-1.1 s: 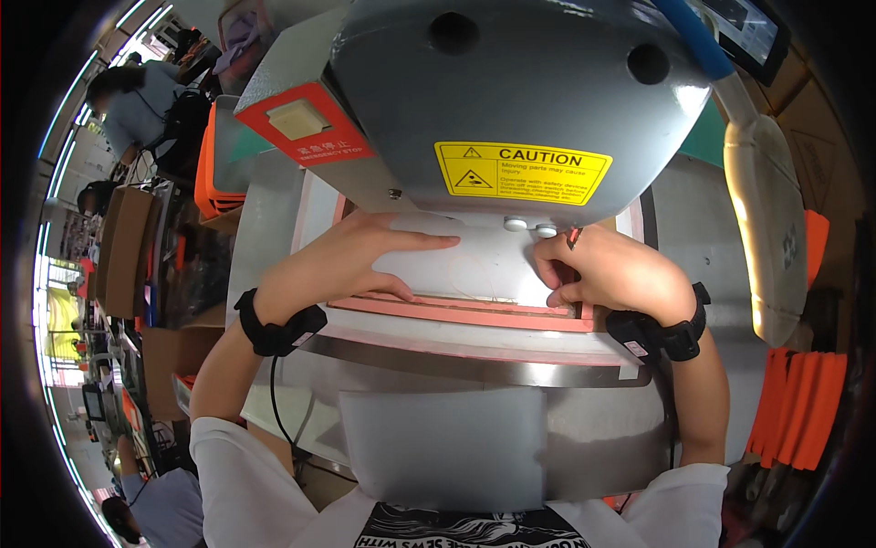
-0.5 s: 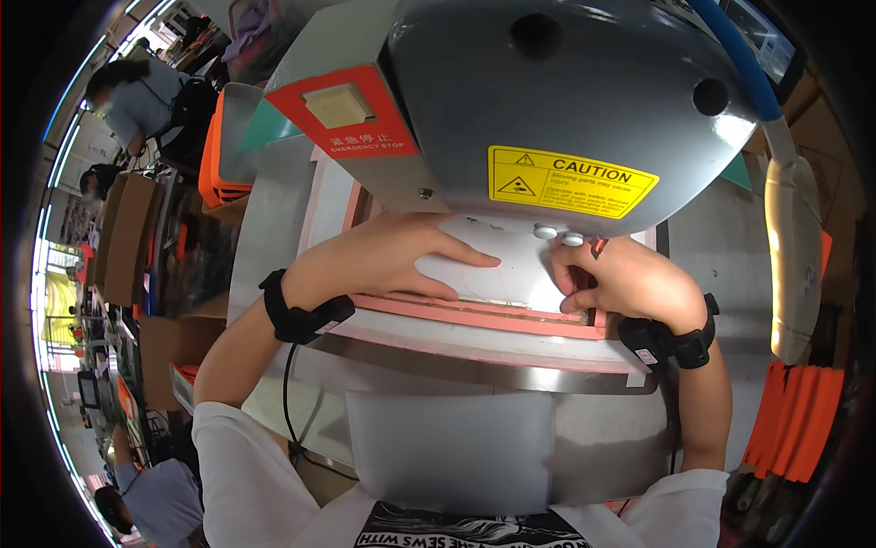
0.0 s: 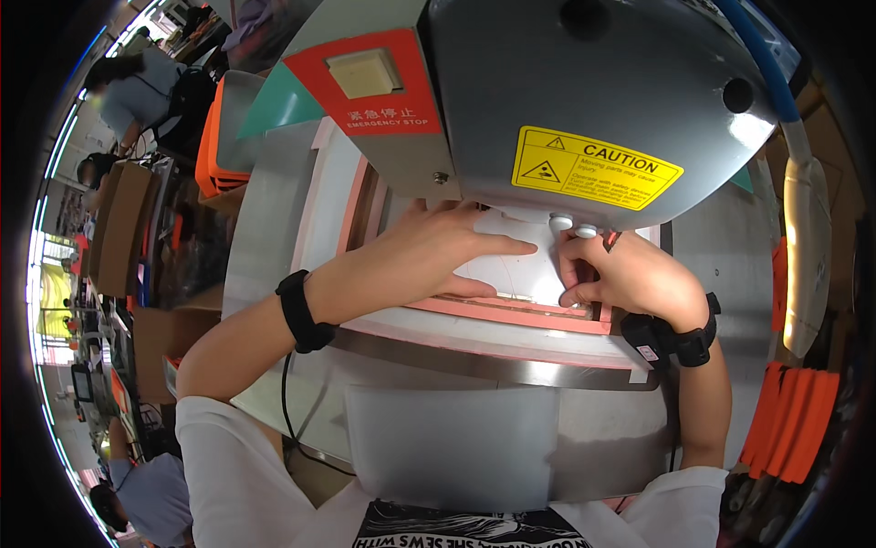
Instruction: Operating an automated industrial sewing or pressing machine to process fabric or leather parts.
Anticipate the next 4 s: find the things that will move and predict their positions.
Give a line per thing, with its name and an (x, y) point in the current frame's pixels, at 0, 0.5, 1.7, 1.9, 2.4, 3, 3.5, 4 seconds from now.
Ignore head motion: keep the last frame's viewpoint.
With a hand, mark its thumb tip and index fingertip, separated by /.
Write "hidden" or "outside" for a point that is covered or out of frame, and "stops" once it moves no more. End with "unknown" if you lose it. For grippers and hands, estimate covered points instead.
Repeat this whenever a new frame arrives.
white translucent sheet: (504, 244) (488, 240) (488, 236) (440, 260) (469, 246) (483, 234) (475, 234) (503, 246)
left hand: (484, 291)/(522, 254) (390, 279)/(449, 230) (444, 284)/(434, 196) (438, 280)/(447, 191) (404, 336)/(392, 261) (388, 225)/(401, 195) (426, 212)/(392, 227) (499, 265)/(489, 233)
right hand: (573, 296)/(593, 283) (573, 299)/(594, 285) (655, 169)/(646, 166) (659, 174)/(651, 169) (624, 191)/(620, 187) (634, 217)/(630, 195) (645, 200)/(632, 189) (601, 207)/(571, 183)

